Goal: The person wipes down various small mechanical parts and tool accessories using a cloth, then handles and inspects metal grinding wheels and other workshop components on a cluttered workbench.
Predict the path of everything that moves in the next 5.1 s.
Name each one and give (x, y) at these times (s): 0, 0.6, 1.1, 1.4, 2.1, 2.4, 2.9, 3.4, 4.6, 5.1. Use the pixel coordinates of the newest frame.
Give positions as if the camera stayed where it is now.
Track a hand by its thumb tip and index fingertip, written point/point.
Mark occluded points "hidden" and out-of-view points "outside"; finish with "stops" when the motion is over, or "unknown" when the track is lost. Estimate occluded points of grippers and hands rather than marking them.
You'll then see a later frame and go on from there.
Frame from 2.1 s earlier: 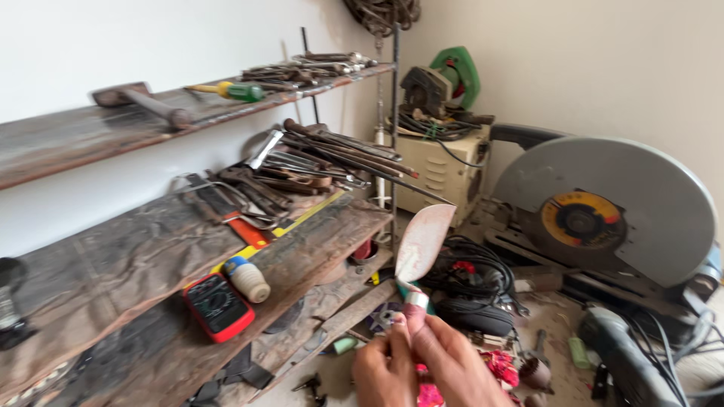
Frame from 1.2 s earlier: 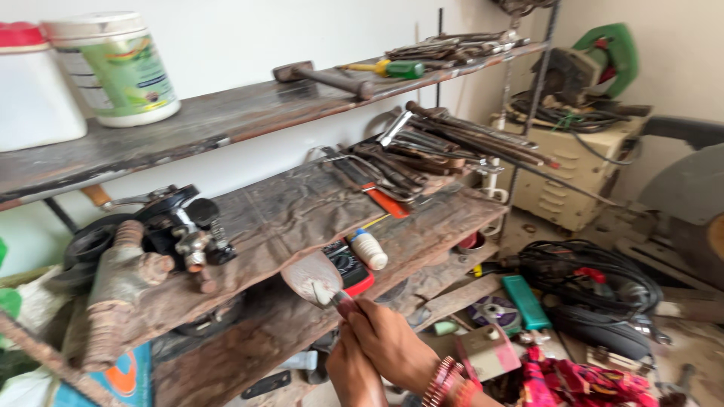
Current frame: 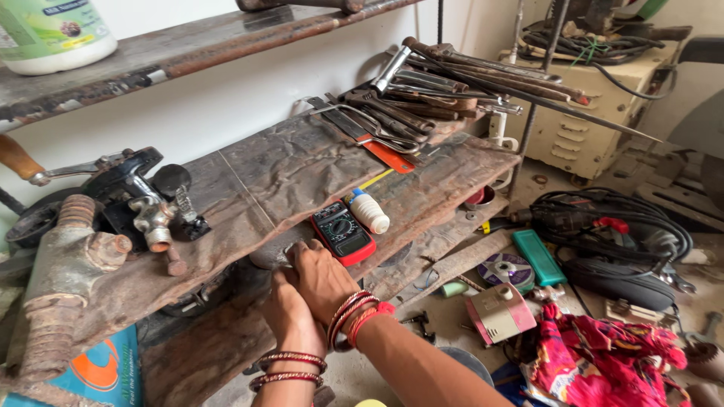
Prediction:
pink and cream water pump: (499, 314) (499, 314) (499, 314) (499, 314) (509, 302) (492, 292) (549, 292) (617, 299) (595, 310) (613, 296)
red patterned cloth: (600, 360) (600, 360) (600, 360) (600, 360) (601, 341) (586, 339) (631, 271) (613, 272) (575, 251) (635, 252)
left hand: (278, 268)/(300, 268) (367, 244)/(342, 227) (496, 270)/(471, 248) (557, 323)/(539, 328) (555, 315)/(550, 305) (532, 297)/(478, 295) (588, 320)/(538, 260) (665, 340)/(615, 246) (660, 360)/(618, 270) (658, 340)/(594, 249)
right hand: (286, 276)/(297, 242) (353, 271)/(349, 244) (488, 295)/(478, 271) (557, 324)/(564, 287) (582, 350)/(592, 306) (577, 342)/(573, 306) (675, 254)/(653, 241) (643, 246)/(637, 228) (606, 291)/(617, 268) (698, 251)/(689, 225)

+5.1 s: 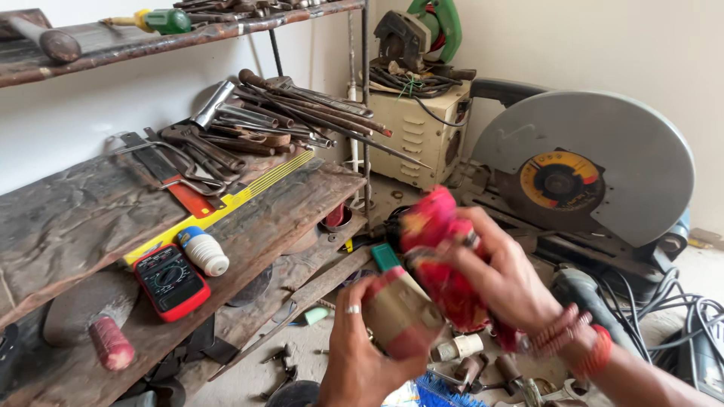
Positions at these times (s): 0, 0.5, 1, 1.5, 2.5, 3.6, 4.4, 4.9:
pink and cream water pump: (398, 313) (392, 306) (387, 292) (381, 278) (370, 277) (351, 282) (391, 324) (393, 289)
red patterned cloth: (443, 260) (465, 268) (413, 267) (463, 258) (409, 272) (369, 296) (407, 277) (432, 263)
left hand: (424, 350)/(370, 275) (421, 319)/(356, 275) (384, 270)/(392, 291) (352, 271)/(364, 261) (358, 294)/(390, 262) (341, 287)/(394, 280) (409, 367)/(369, 292) (408, 314)/(390, 293)
right hand: (450, 264)/(448, 241) (472, 238)/(452, 249) (440, 265)/(435, 256) (456, 253)/(454, 241) (418, 292)/(407, 254) (379, 276)/(379, 255) (395, 248)/(392, 277) (420, 242)/(414, 245)

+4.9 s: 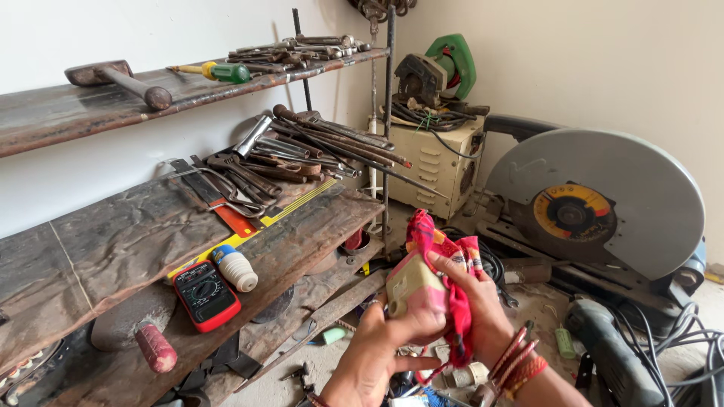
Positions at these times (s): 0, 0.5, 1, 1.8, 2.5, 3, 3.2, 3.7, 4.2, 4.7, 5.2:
pink and cream water pump: (416, 296) (393, 309) (383, 335) (373, 321) (374, 315) (382, 322) (384, 313) (387, 290) (387, 292) (351, 291) (388, 320)
red patterned cloth: (450, 274) (446, 252) (401, 285) (398, 285) (394, 287) (394, 286) (362, 298) (452, 258) (435, 270) (380, 261) (442, 309)
left hand: (430, 316)/(412, 301) (386, 296)/(398, 286) (363, 314)/(387, 302) (350, 301)/(376, 290) (410, 331)/(383, 305) (405, 335)/(384, 306) (393, 316)/(388, 295) (415, 307)/(376, 281) (415, 316)/(381, 286) (363, 275)/(373, 263) (354, 299)/(377, 288)
right hand: (439, 257)/(433, 260) (446, 232)/(438, 228) (400, 278)/(398, 267) (400, 276)/(396, 265) (398, 282)/(397, 264) (391, 280)/(398, 261) (382, 317)/(374, 287) (454, 240)/(453, 236) (422, 253)/(422, 251) (388, 309)/(387, 273) (428, 273)/(408, 289)

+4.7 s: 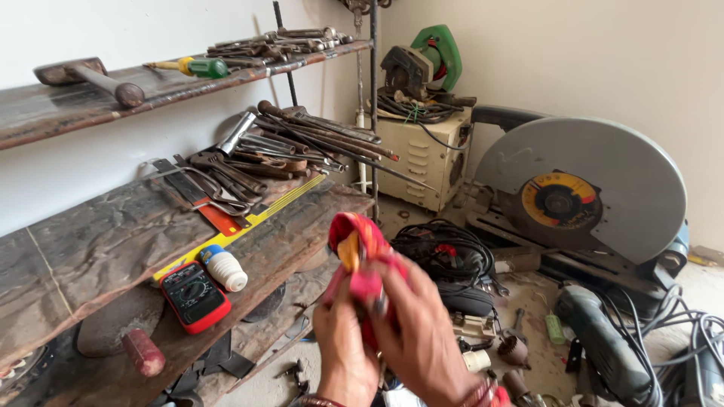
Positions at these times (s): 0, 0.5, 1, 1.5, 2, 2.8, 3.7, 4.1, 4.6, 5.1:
pink and cream water pump: (336, 292) (374, 319) (376, 320) (342, 314) (361, 358) (355, 349) (377, 346) (367, 318) (358, 342) (341, 329)
red patterned cloth: (362, 260) (429, 305) (402, 304) (367, 282) (354, 321) (435, 317) (416, 315) (395, 232) (354, 289) (346, 309)
left hand: (348, 275)/(358, 262) (338, 299)/(363, 287) (357, 273)/(377, 279) (299, 276)/(341, 267) (322, 294)/(367, 283) (311, 305)/(365, 314) (326, 309)/(366, 305) (317, 290)/(375, 294) (317, 310)/(362, 305) (322, 296)/(354, 282)
right hand: (371, 309)/(369, 272) (415, 270)/(395, 286) (384, 298)/(380, 267) (365, 292)/(360, 265) (380, 343)/(354, 312) (436, 309)/(412, 275) (401, 278)/(403, 273) (402, 230)/(404, 210) (367, 295)/(363, 271) (352, 335)/(348, 286)

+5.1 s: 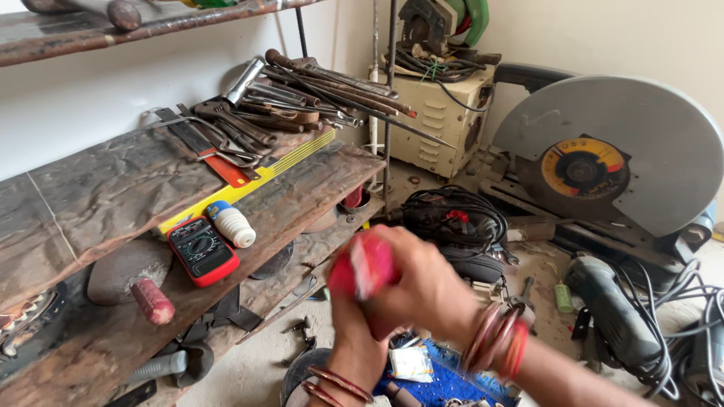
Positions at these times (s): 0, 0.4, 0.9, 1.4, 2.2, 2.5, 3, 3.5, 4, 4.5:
pink and cream water pump: (352, 290) (337, 278) (344, 262) (381, 304) (397, 316) (375, 286) (354, 291) (350, 273) (304, 261) (217, 251)
red patterned cloth: (363, 268) (389, 291) (405, 282) (417, 217) (410, 266) (431, 291) (419, 316) (396, 328) stops
left hand: (335, 257)/(369, 244) (308, 261)/(360, 251) (319, 254)/(358, 226) (338, 253)/(383, 260) (401, 299)/(402, 286) (318, 255)/(360, 250) (297, 269)/(349, 257) (287, 265)/(337, 246) (231, 267)/(245, 257) (129, 292)/(117, 263)
right hand: (368, 296)/(365, 246) (404, 350)/(374, 315) (403, 298)/(402, 255) (405, 226)/(394, 225) (403, 262)/(413, 274) (410, 268)/(407, 278) (421, 320)/(414, 289) (345, 322)/(346, 255) (249, 314)/(287, 257) (130, 278)/(172, 233)

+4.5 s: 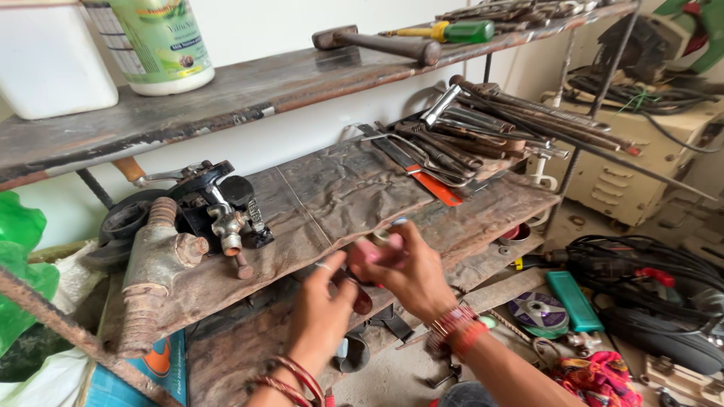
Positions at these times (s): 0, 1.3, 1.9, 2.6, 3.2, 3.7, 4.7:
pink and cream water pump: (378, 256) (311, 266) (298, 255) stops
red patterned cloth: (594, 380) (594, 380) (594, 380) (616, 367) (618, 331) (638, 306) (706, 305)
green grinding disc with purple label: (537, 311) (537, 311) (537, 311) (537, 311) (537, 311) (540, 286) (637, 344)
left hand: (353, 281)/(339, 253) (300, 278)/(298, 267) (461, 271)/(457, 239) (587, 361)/(584, 343) (566, 307)/(561, 326) (526, 295)/(537, 274) (603, 331)/(615, 319)
right hand: (363, 270)/(387, 237) (335, 254)/(332, 252) (450, 247)/(441, 237) (618, 360)/(596, 319) (609, 322)/(603, 299) (659, 284)/(635, 290) (711, 271)/(691, 266)

